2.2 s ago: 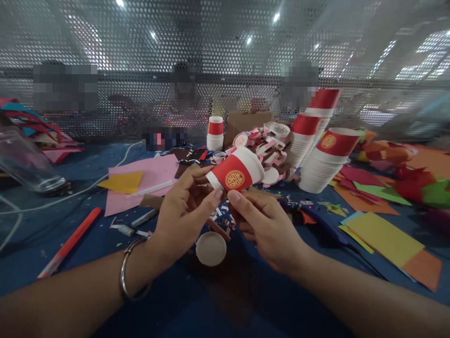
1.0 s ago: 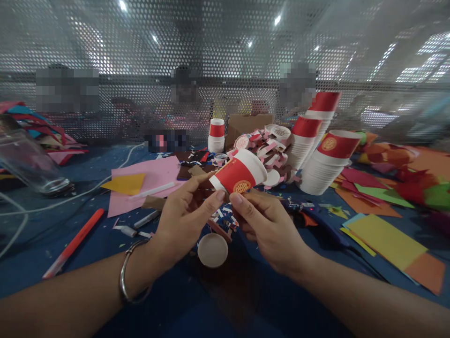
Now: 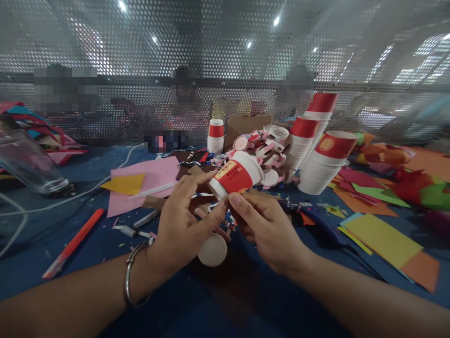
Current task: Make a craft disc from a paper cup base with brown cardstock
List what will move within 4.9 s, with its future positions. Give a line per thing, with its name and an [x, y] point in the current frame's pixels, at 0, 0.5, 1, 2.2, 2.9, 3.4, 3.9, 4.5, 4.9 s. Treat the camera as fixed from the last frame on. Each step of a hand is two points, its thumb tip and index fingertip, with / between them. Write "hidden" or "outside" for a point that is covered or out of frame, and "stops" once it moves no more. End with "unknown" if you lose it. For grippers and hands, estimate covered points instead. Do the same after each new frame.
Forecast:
white paper cup base: hidden hidden hidden hidden hidden hidden hidden [214, 188] [202, 179]
left hand: [228, 200]/[221, 174] [228, 194]/[223, 168] [228, 195]/[222, 170] [225, 191]/[224, 174] [228, 201]/[220, 171] [225, 203]/[217, 169] [224, 202]/[219, 171] [223, 197]/[215, 173] [210, 183]/[202, 168]
right hand: [231, 193]/[241, 222] [231, 190]/[240, 217] [230, 193]/[238, 220] [230, 192]/[235, 217] [231, 194]/[234, 217] [230, 194]/[237, 217] [230, 192]/[237, 217] [235, 186]/[245, 210] [237, 188]/[252, 194]

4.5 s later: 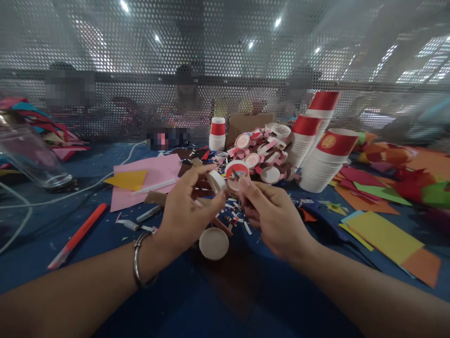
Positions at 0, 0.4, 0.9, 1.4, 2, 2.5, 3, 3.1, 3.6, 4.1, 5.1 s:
red and white paper cup: [237, 176] [238, 175] [238, 173] [235, 172] [235, 172] [236, 168] [349, 99] [353, 109] [351, 124] [348, 130] [341, 144]
white paper cup base: [217, 182] [204, 174] [206, 174] [207, 176] [209, 177] [213, 177] [213, 178] [215, 180] [216, 187] [223, 189] [230, 193]
small metal snips: [240, 175] [242, 172] [242, 172] [237, 167] [239, 164] [242, 157] hidden hidden hidden hidden [240, 201]
left hand: [225, 191]/[218, 168] [213, 177]/[204, 163] [214, 179]/[206, 163] [215, 183]/[206, 165] [217, 183]/[208, 165] [219, 186]/[212, 168] [219, 185]/[214, 169] [220, 188]/[216, 171] [218, 194]/[220, 174] [229, 197]/[227, 177] [236, 209]/[241, 181]
right hand: [238, 178]/[247, 204] [239, 183]/[254, 190] [247, 182]/[247, 179] [244, 177]/[244, 170] [245, 173]/[246, 170] [248, 162]/[246, 163] [402, 54]/[392, 102] [388, 69]/[392, 108] [361, 108]/[376, 109] [293, 143]/[299, 148] [242, 205]/[252, 217]

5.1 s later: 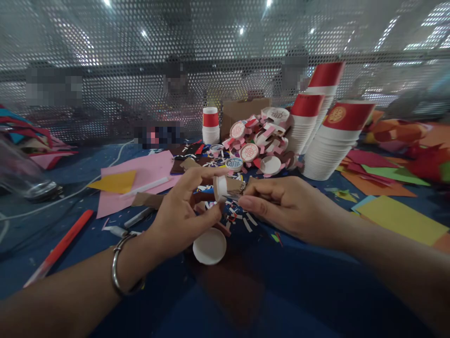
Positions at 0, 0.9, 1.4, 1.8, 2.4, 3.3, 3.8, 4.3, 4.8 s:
white paper cup base: [220, 189] [221, 189] [220, 188] [224, 193] [225, 193] [224, 229] [227, 237] [226, 234] [227, 232]
small metal snips: [233, 197] [234, 202] [235, 196] [239, 195] [240, 195] [244, 204] [243, 205] [244, 202] [247, 200]
left hand: [228, 207]/[232, 174] [233, 207]/[230, 174] [231, 208]/[229, 175] [231, 213]/[234, 178] [226, 215]/[236, 177] [239, 229]/[226, 244] [247, 237]/[233, 245] [248, 237]/[234, 242] [246, 228]/[234, 236]
right hand: [234, 202]/[248, 214] [238, 204]/[263, 222] [243, 194]/[262, 218] [242, 194]/[265, 219] [242, 198]/[267, 220] [231, 223]/[243, 217] [237, 222]/[237, 222] [235, 220]/[237, 218] [235, 212]/[235, 215]

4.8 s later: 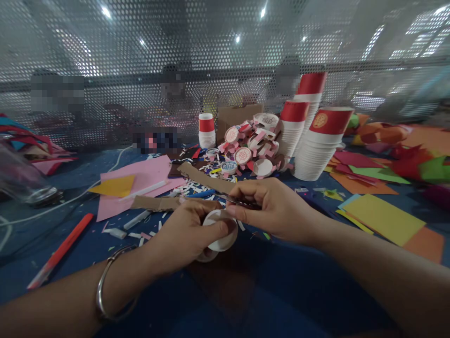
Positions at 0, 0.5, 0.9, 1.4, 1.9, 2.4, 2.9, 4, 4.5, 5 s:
white paper cup base: [220, 230] [220, 229] [218, 222] [214, 220] [210, 214] [211, 216] stops
small metal snips: [238, 200] [239, 191] [241, 189] [242, 194] [228, 192] [226, 200] [228, 201] [227, 200] [229, 199] [225, 196]
left hand: [237, 226]/[226, 234] [240, 220]/[228, 232] [240, 213]/[228, 222] [234, 210]/[223, 221] [228, 203]/[219, 213] [231, 209]/[225, 217] [233, 211]/[228, 220] [233, 214]/[230, 221] [234, 212]/[227, 224] [234, 213]/[223, 225]
right hand: [226, 211]/[227, 214] [221, 208]/[231, 210] [222, 207]/[232, 208] [222, 213]/[230, 210] [226, 206]/[231, 213] [226, 215]/[231, 217] [226, 216]/[235, 220] [230, 210]/[242, 220] stops

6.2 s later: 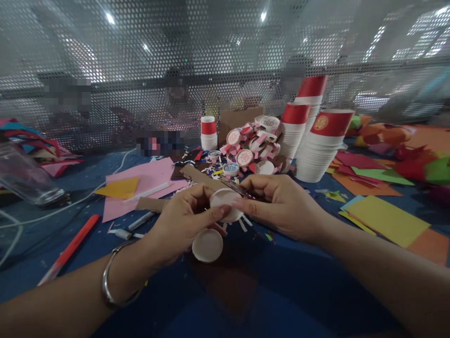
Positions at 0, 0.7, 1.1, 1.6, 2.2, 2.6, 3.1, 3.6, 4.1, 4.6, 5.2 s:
white paper cup base: [226, 205] [226, 212] [225, 215] [213, 191] [214, 189] [215, 189] [216, 189] [215, 190] stops
small metal snips: [243, 192] [246, 194] [244, 191] [227, 192] [227, 196] [228, 197] [229, 199] [229, 196] [230, 197] [230, 198] [231, 189]
left hand: [236, 208]/[221, 208] [225, 191]/[239, 209] [228, 225]/[234, 195] [226, 212]/[221, 180] [224, 205]/[222, 176] [224, 206]/[225, 175] [228, 206]/[226, 174] [226, 211]/[218, 179] [226, 209]/[224, 182] [223, 208]/[225, 181] [226, 204]/[227, 185]
right hand: [227, 207]/[240, 206] [230, 208]/[237, 209] [229, 204]/[234, 202] [228, 199]/[226, 204] [227, 202]/[237, 217] [228, 204]/[242, 219] [229, 207]/[245, 221] [230, 200]/[247, 216] [230, 202]/[249, 218] [230, 202]/[251, 219] [232, 197]/[255, 212]

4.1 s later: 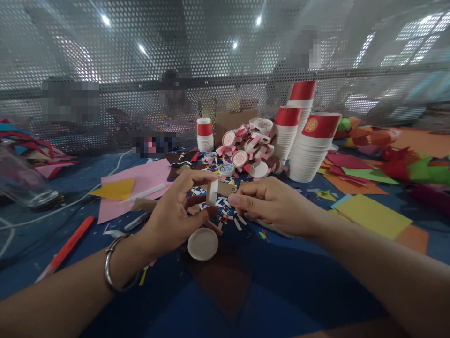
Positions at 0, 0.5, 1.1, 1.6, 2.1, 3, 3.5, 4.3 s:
white paper cup base: [212, 192] [211, 193] [210, 193] [217, 224] [215, 223] [215, 228] [219, 216] [216, 211]
small metal snips: [224, 196] [224, 198] [225, 189] [237, 198] [239, 197] [235, 193] [240, 189] [224, 199]
left hand: [220, 209]/[219, 182] [217, 207]/[219, 181] [221, 204]/[221, 185] [231, 220]/[224, 228] [232, 214]/[225, 225] [234, 220]/[225, 231] [229, 212]/[229, 217] [226, 210]/[229, 211]
right hand: [224, 201]/[243, 217] [224, 202]/[244, 218] [226, 196]/[248, 211] [220, 213]/[227, 210] [219, 215]/[230, 211] [224, 220]/[234, 217] [226, 206]/[236, 206] [223, 208]/[238, 214]

